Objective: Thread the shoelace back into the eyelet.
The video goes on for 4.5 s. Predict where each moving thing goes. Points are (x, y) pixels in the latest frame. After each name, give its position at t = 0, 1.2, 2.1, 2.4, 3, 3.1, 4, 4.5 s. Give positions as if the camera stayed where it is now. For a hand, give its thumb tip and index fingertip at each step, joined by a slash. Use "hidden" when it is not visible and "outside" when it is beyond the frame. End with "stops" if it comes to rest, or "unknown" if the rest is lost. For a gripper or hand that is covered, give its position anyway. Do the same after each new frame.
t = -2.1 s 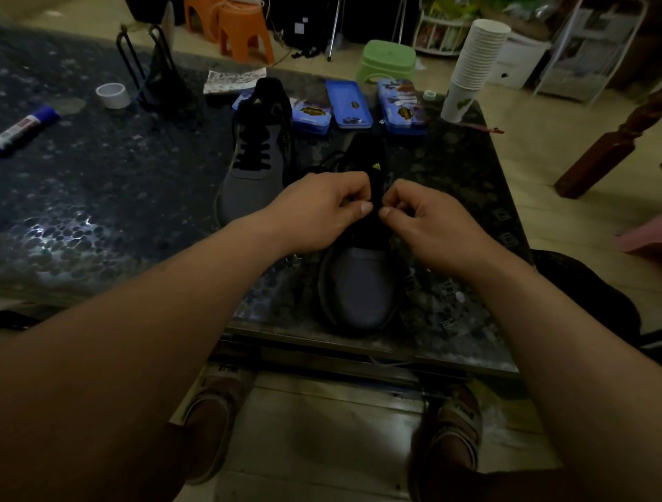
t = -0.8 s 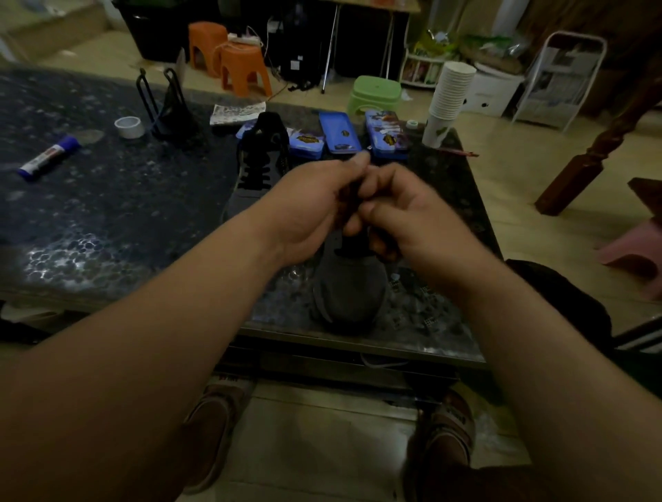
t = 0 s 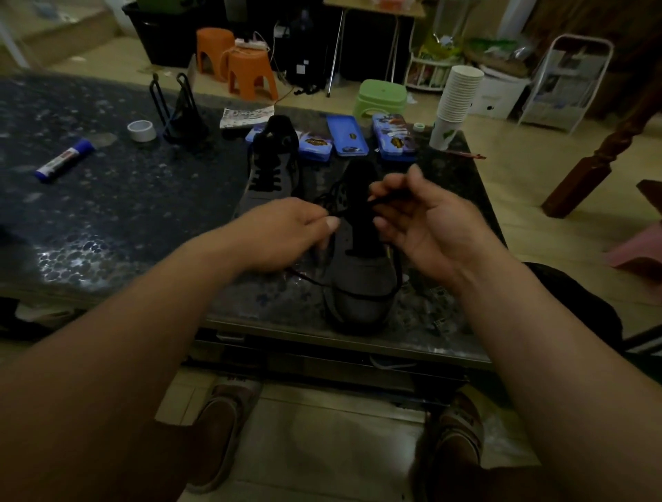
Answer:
black shoelace: (362, 223) (342, 269) (353, 257) (353, 258) (353, 259) (352, 259) (362, 241) (384, 228)
left hand: (336, 220)/(321, 250) (332, 202)/(329, 217) (338, 234)/(331, 250) (338, 234)/(326, 250) (341, 238)/(334, 251) (341, 238)/(333, 250) (345, 242)/(334, 253) (353, 243)/(332, 243)
right hand: (407, 172)/(383, 182) (379, 202)/(370, 201) (357, 236)/(350, 235) (356, 236)/(349, 235) (354, 240)/(349, 244) (351, 240)/(349, 244) (382, 212)/(388, 217) (417, 213)/(414, 227)

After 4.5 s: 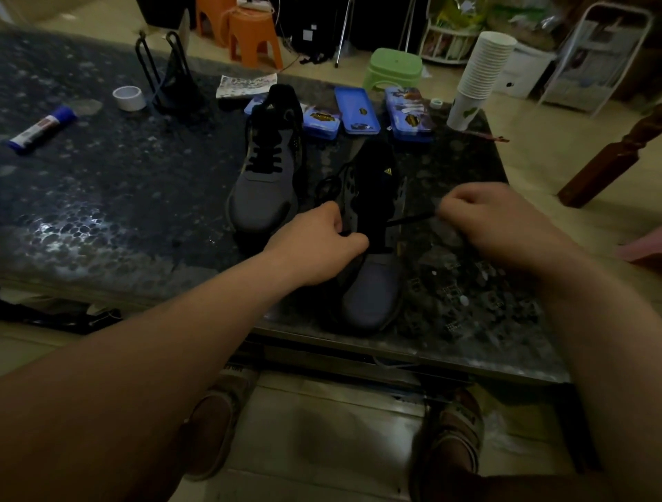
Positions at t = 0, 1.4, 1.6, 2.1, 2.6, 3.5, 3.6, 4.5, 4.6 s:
grey and black sneaker: (370, 240) (372, 241) (372, 241) (372, 241) (380, 242) (373, 238) (373, 238) (357, 248) (357, 248)
black shoelace: (398, 221) (380, 233) (372, 235) (388, 225) (389, 231) (389, 225) (389, 225) (395, 208) (386, 206)
left hand: (362, 236)/(337, 236) (327, 229)/(343, 225) (332, 254)/(337, 246) (349, 241)/(342, 245) (373, 250)/(350, 249) (370, 245)/(350, 230) (364, 245)/(347, 228) (397, 234)/(394, 217) (356, 199)/(353, 204)
right hand: (438, 206)/(434, 222) (431, 221)/(414, 231) (413, 207)/(414, 229) (438, 204)/(440, 217) (416, 209)/(425, 228) (416, 227)/(424, 235) (425, 226)/(432, 234) (408, 156)/(396, 175) (426, 142)/(409, 155)

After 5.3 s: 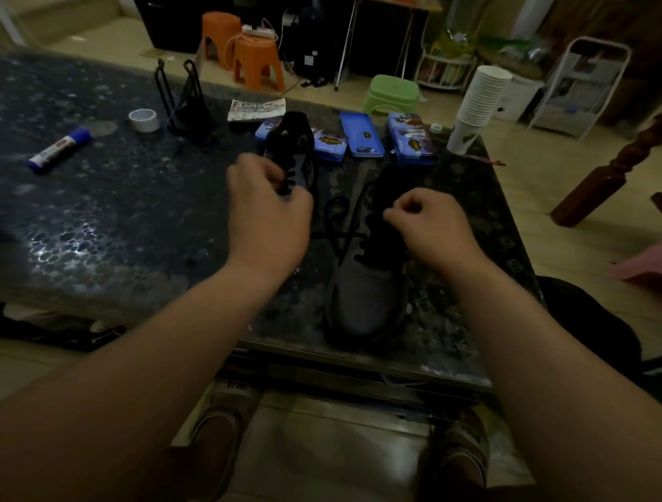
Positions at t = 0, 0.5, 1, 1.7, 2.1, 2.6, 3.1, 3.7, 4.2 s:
grey and black sneaker: (372, 255) (402, 218) (394, 265) (380, 276) (380, 276) (388, 261) (399, 265) stops
black shoelace: (339, 234) (332, 237) (406, 269) (406, 266) (411, 270) (402, 273) (413, 283) (413, 291) (416, 278)
left hand: (299, 189)/(279, 175) (458, 268)/(440, 263) (374, 254)/(364, 292) (405, 230)/(411, 242) (402, 237)/(403, 238) (396, 270)/(389, 279) (405, 266)/(409, 265) (403, 267)/(418, 268) (407, 261)/(407, 275)
right hand: (390, 210)/(392, 215) (475, 163)/(462, 180) (550, 211)/(544, 212) (416, 257)/(403, 268) (423, 246)/(412, 250) (418, 263)/(411, 274) (435, 269)/(432, 277) (428, 263)/(428, 275) (416, 274)/(422, 270)

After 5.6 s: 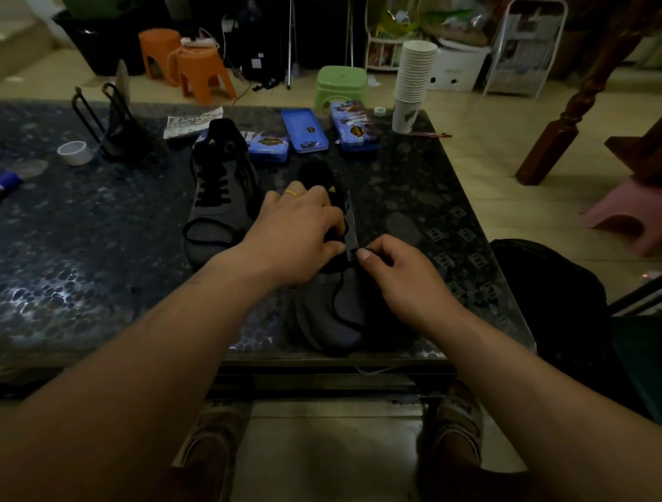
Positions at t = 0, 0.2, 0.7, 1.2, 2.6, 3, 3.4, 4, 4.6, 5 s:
grey and black sneaker: (331, 264) (331, 264) (313, 258) (321, 257) (320, 263) (315, 262) (315, 262) (306, 259) stops
black shoelace: (339, 277) (339, 277) (321, 261) (303, 231) (341, 254) (335, 255) (333, 252) (309, 249) (321, 261) (312, 256)
left hand: (347, 241)/(340, 226) (342, 244)/(333, 239) (319, 216)/(313, 224) (258, 184)/(276, 202) (325, 236)/(315, 240) (312, 231)/(302, 239) (311, 233)/(300, 240) (276, 212)/(293, 222) (313, 254)/(318, 244) (309, 235)/(301, 236)
right hand: (362, 249)/(365, 264) (362, 244)/(363, 261) (342, 267)/(353, 279) (328, 251)/(358, 261) (365, 244)/(374, 273) (354, 235)/(372, 270) (364, 248)/(361, 247) (342, 256)/(348, 273) (334, 272)/(346, 276) (332, 273)/(339, 271)

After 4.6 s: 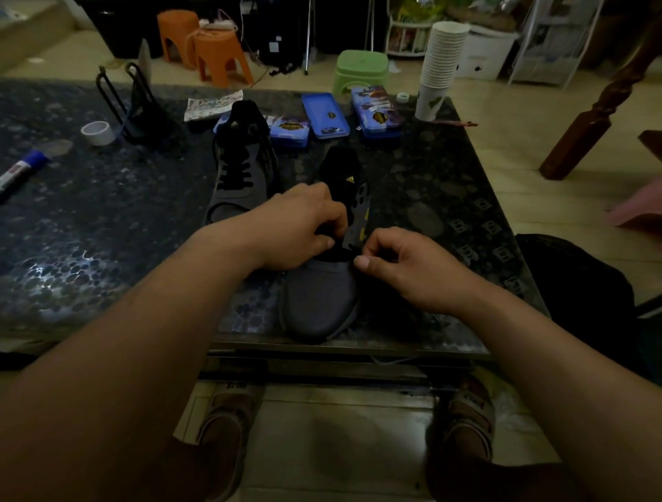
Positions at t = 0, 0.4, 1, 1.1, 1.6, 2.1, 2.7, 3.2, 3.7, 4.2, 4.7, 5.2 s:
black shoelace: (343, 248) (335, 243) (323, 225) (328, 222) (331, 216) (336, 233) (331, 255) (319, 238) (303, 244) (327, 241) (326, 233) (327, 245)
left hand: (335, 241)/(341, 231) (333, 222)/(325, 222) (289, 187)/(298, 194) (300, 189)/(306, 194) (315, 167)/(305, 181) (328, 160)/(358, 201) (327, 186)/(317, 223) (276, 137)/(297, 156) (244, 146)/(252, 158) (309, 214)/(311, 225) (311, 220)/(317, 229) (309, 225)/(306, 238)
right hand: (357, 260)/(369, 265) (354, 260)/(362, 259) (334, 274)/(362, 249) (345, 273)/(370, 243) (349, 177)/(354, 193) (334, 182)/(329, 208) (335, 159)/(310, 168) (338, 156)/(323, 156) (343, 246)/(335, 233) (342, 224)/(332, 228) (328, 205)/(329, 190) (338, 233)/(331, 234)

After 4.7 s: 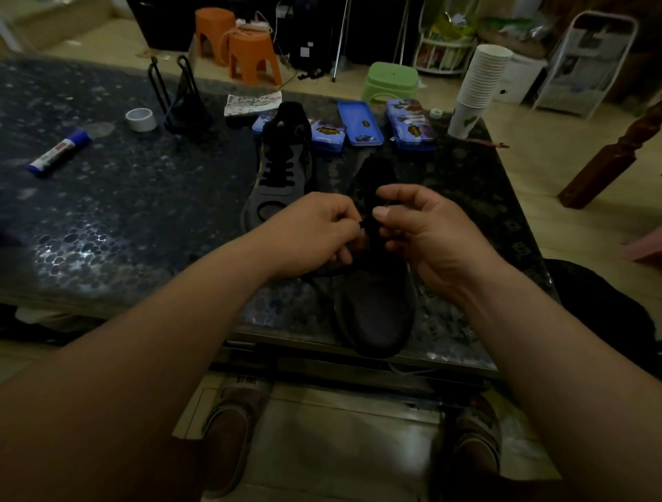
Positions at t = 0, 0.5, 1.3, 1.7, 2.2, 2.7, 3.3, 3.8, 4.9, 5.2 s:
black shoelace: (370, 238) (368, 250) (367, 241) (361, 248) (389, 226) (373, 242) (399, 232) (372, 241) (379, 236) (385, 239)
left hand: (357, 224)/(363, 234) (352, 229)/(348, 241) (360, 231)/(351, 245) (356, 231)/(349, 240) (371, 247)/(347, 242) (376, 243)/(352, 238) (366, 233)/(340, 240) (357, 229)/(356, 243) (363, 224)/(358, 215) (373, 246)/(382, 223)
right hand: (376, 212)/(378, 197) (378, 239)/(371, 240) (365, 243)/(359, 230) (367, 236)/(366, 243) (429, 201)/(423, 200) (383, 237)/(374, 233) (435, 230)/(442, 243) (384, 234)/(379, 223) (396, 219)/(400, 221) (397, 219)/(398, 220)

